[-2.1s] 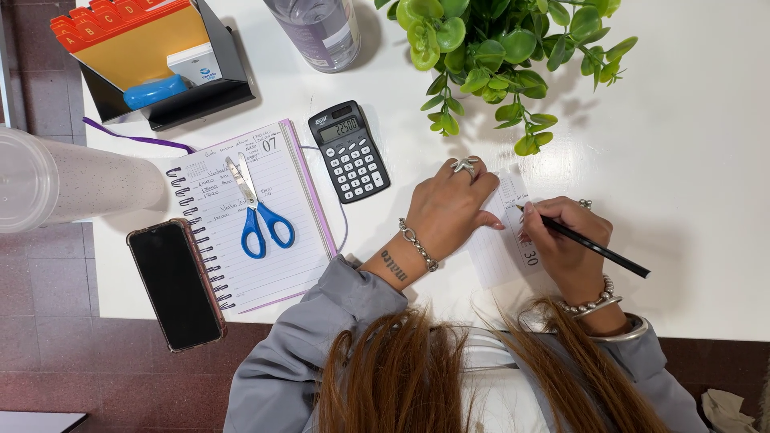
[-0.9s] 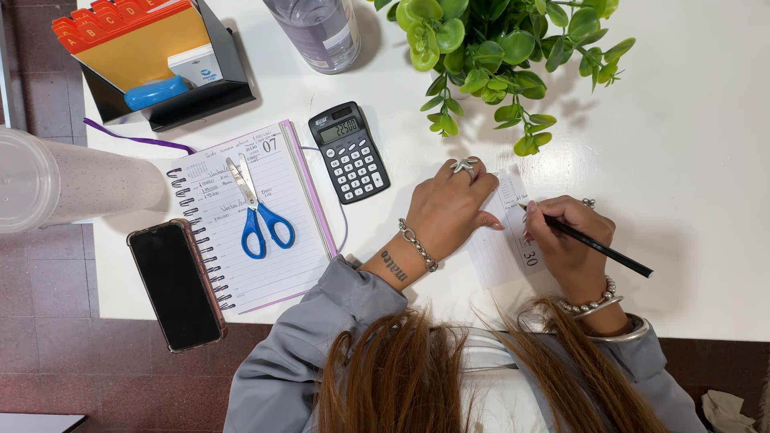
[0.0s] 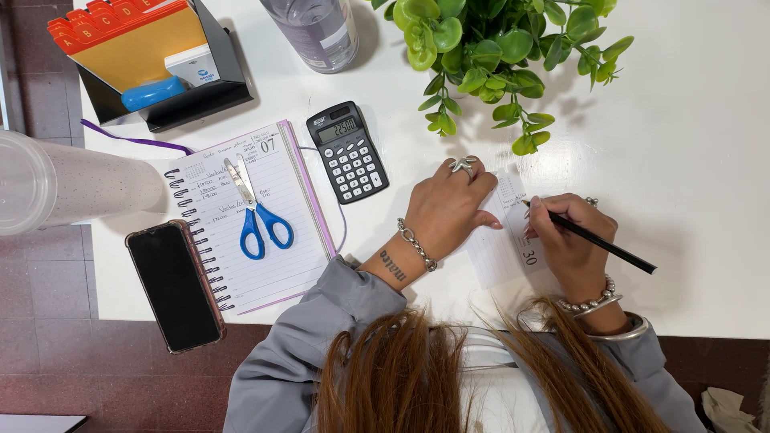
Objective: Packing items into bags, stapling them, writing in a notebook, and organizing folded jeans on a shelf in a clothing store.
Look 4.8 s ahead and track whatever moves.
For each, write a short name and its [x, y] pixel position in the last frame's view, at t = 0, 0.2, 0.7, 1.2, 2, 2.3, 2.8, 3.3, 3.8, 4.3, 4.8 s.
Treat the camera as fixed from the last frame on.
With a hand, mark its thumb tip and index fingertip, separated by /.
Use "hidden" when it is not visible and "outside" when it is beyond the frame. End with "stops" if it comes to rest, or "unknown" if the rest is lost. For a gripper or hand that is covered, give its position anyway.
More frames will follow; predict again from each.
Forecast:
black pen: [590, 236] [591, 236] [593, 236] [614, 236] [576, 244] [576, 245] [574, 245] [576, 247] [578, 246] stops
right hand: [537, 198]/[536, 213] [539, 198]/[538, 215] [542, 198]/[540, 215] [557, 197]/[559, 214] [516, 210]/[523, 221] [516, 210]/[524, 224] [515, 207]/[523, 221] [519, 207]/[526, 224] [524, 206]/[528, 225] stops

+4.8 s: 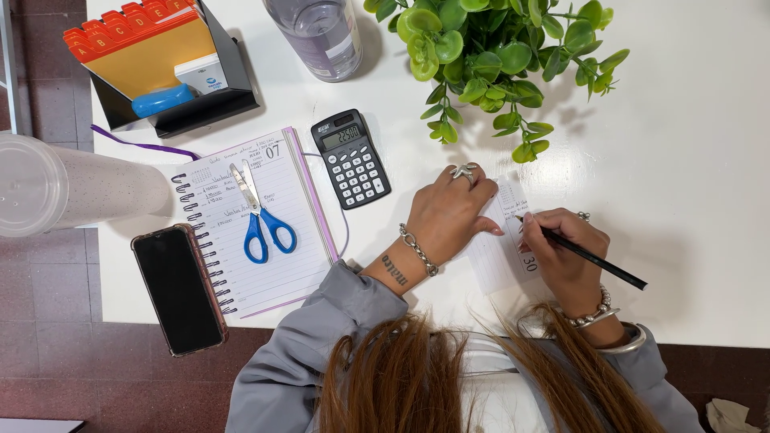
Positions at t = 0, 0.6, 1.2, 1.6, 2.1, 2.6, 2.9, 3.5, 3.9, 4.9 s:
right hand: [528, 212]/[530, 230] [533, 212]/[533, 228] [534, 211]/[537, 229] [532, 212]/[537, 229] [534, 210]/[538, 227] [538, 212]/[540, 227] [538, 210]/[538, 227] [542, 210]/[543, 225] [544, 209]/[544, 226] [524, 223]/[531, 234]

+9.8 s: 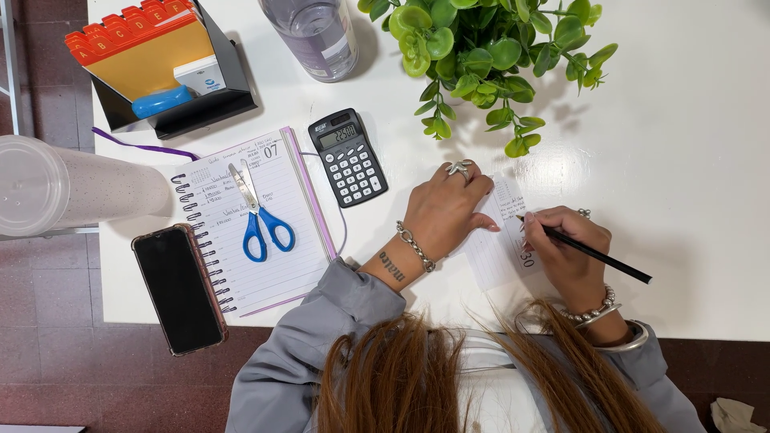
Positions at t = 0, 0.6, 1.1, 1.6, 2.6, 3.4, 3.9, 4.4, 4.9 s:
black pen: [585, 248] [583, 248] [585, 248] [593, 246] [590, 246] [592, 246] [590, 246] [592, 245] [613, 243]
right hand: [528, 213]/[532, 229] [528, 210]/[532, 228] [531, 212]/[533, 229] [541, 210]/[542, 226] [534, 212]/[539, 226] [540, 210]/[541, 224] [539, 211]/[542, 225] [542, 210]/[543, 224] [565, 199]/[559, 212]

